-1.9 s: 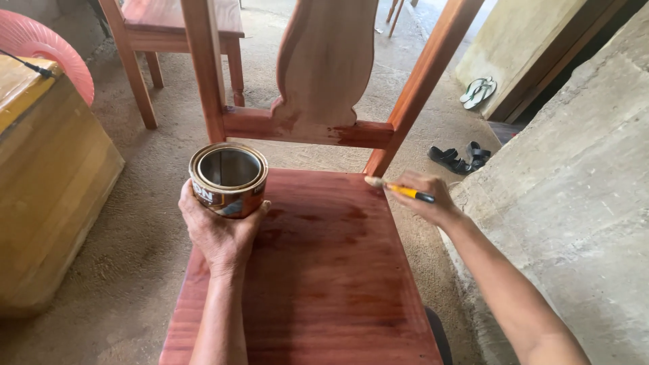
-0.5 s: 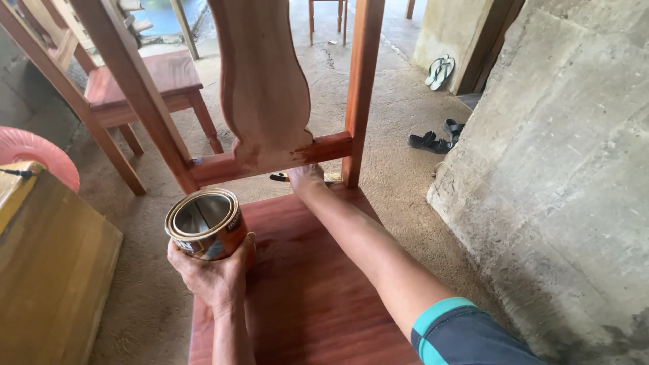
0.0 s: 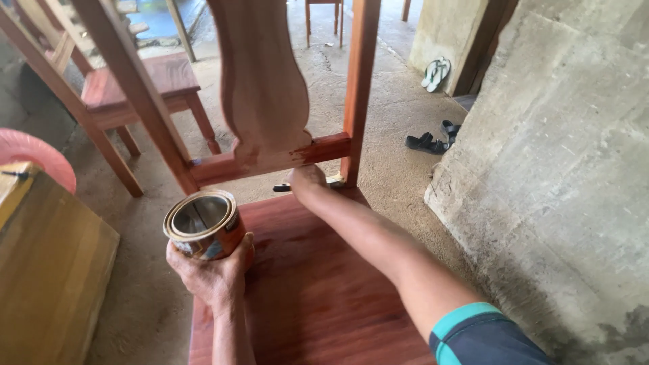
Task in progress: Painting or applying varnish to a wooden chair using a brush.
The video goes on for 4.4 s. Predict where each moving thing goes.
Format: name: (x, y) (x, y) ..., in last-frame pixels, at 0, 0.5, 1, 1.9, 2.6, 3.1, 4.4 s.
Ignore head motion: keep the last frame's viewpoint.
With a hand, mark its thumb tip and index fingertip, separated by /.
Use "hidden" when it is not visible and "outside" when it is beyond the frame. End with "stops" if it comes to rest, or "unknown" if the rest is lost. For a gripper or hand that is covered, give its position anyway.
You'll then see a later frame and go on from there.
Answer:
open varnish can: (205, 228) (199, 223) (208, 225) (274, 222) (271, 227) (273, 225) (183, 232)
yellow-handled paintbrush: (309, 184) (319, 180) (341, 182) (288, 202) (291, 219) (281, 205) (322, 147)
left hand: (246, 235)/(171, 234) (238, 234)/(155, 235) (247, 238)/(168, 232) (296, 247)/(249, 204) (294, 251)/(238, 212) (295, 249)/(239, 211) (224, 238)/(139, 243)
right hand: (305, 182)/(304, 180) (317, 189)/(324, 186) (340, 187)/(349, 189) (286, 216)/(282, 206) (294, 234)/(284, 224) (282, 206)/(287, 205) (313, 148)/(312, 146)

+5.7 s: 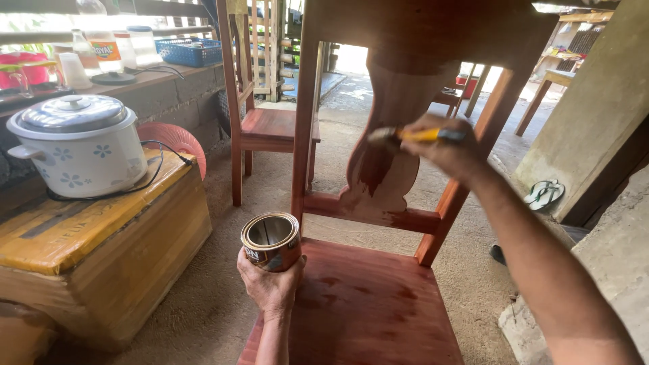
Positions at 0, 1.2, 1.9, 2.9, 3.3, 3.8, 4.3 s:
yellow-handled paintbrush: (414, 135) (416, 132) (395, 66) (400, 163) (473, 70) (420, 149) (491, 51)
right hand: (402, 145)/(404, 139) (408, 120)/(415, 120) (390, 70)/(393, 66) (395, 150)/(398, 147) (452, 79)/(457, 78) (418, 144)/(421, 141) (478, 51)/(488, 47)

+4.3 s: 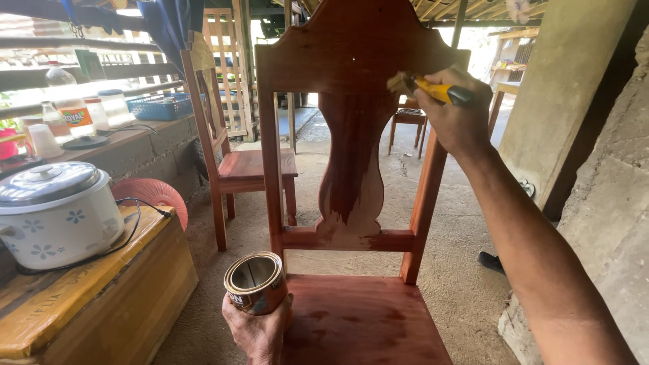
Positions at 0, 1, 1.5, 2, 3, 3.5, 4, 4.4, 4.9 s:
yellow-handled paintbrush: (427, 88) (387, 225) (388, 170) (398, 223) (393, 196) (371, 259) (375, 213) (360, 271) (346, 220)
right hand: (416, 89)/(424, 85) (387, 219)/(386, 214) (383, 167)/(387, 167) (391, 227)/(393, 226) (382, 202)/(385, 201) (366, 251)/(367, 247) (366, 214)/(371, 212) (358, 264)/(358, 262) (340, 213)/(344, 214)

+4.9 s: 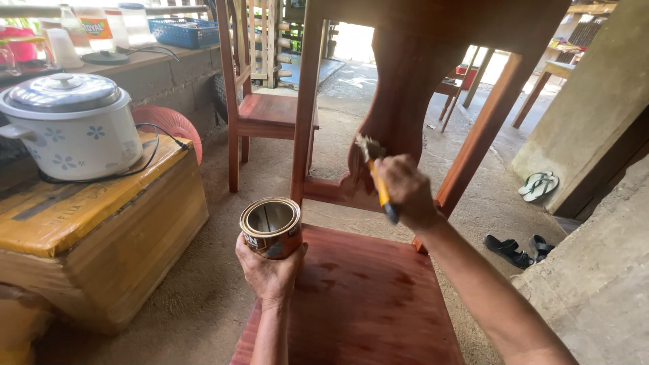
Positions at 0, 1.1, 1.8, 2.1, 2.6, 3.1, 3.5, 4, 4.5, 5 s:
yellow-handled paintbrush: (377, 177) (370, 226) (365, 215) (370, 192) (365, 211) (373, 241) (369, 226) (382, 242) (415, 234) (421, 203)
right hand: (373, 169)/(377, 171) (366, 217)/(366, 212) (358, 210)/(364, 213) (362, 186)/(370, 189) (355, 207)/(360, 211) (369, 233)/(374, 236) (358, 223)/(366, 227) (381, 231)/(385, 237) (407, 227)/(413, 230) (413, 203)/(418, 203)

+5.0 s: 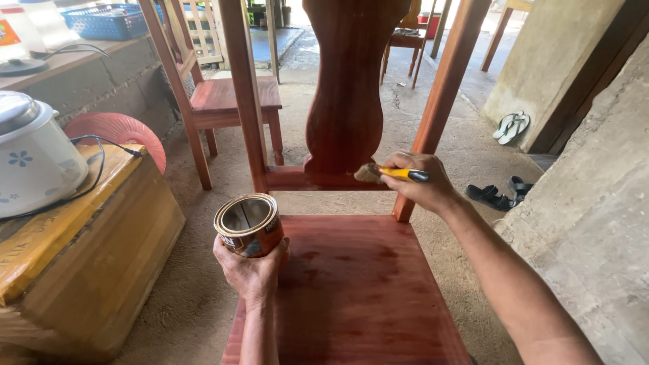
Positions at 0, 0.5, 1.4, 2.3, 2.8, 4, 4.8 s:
open varnish can: (249, 226) (247, 226) (225, 229) (222, 231) (226, 234) (229, 231) (229, 237)
yellow-handled paintbrush: (391, 173) (373, 220) (376, 211) (369, 203) (299, 191) (389, 122) (310, 211)
left hand: (286, 240)/(219, 229) (283, 238)/(218, 230) (263, 233)/(197, 241) (261, 234)/(193, 247) (264, 236)/(198, 249) (268, 237)/(205, 241) (265, 238)/(204, 248)
right hand: (383, 175)/(389, 173) (367, 210)/(373, 210) (370, 206)/(375, 209) (364, 206)/(364, 205) (302, 186)/(299, 188) (377, 121)/(388, 124) (305, 208)/(305, 211)

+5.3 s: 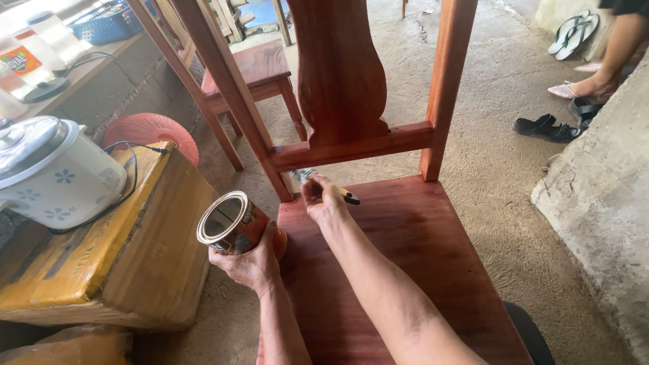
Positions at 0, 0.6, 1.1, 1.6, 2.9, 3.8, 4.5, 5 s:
open varnish can: (236, 225) (235, 226) (233, 223) (234, 225) (230, 227) (230, 225) (215, 233) (215, 232)
yellow-handled paintbrush: (327, 187) (323, 186) (323, 184) (322, 186) (320, 185) (316, 189) (290, 193) (320, 173)
left hand: (270, 224)/(214, 240) (269, 222)/(213, 239) (268, 222)/(213, 239) (270, 224)/(214, 240) (267, 225)/(211, 241) (266, 224)/(210, 241) (253, 226)/(196, 256) (252, 226)/(197, 255)
right hand: (318, 174)/(315, 176) (316, 180)/(315, 183) (316, 176)/(315, 179) (315, 179)/(314, 186) (312, 178)/(313, 181) (312, 180)/(311, 184) (286, 180)/(286, 176) (308, 177)/(314, 175)

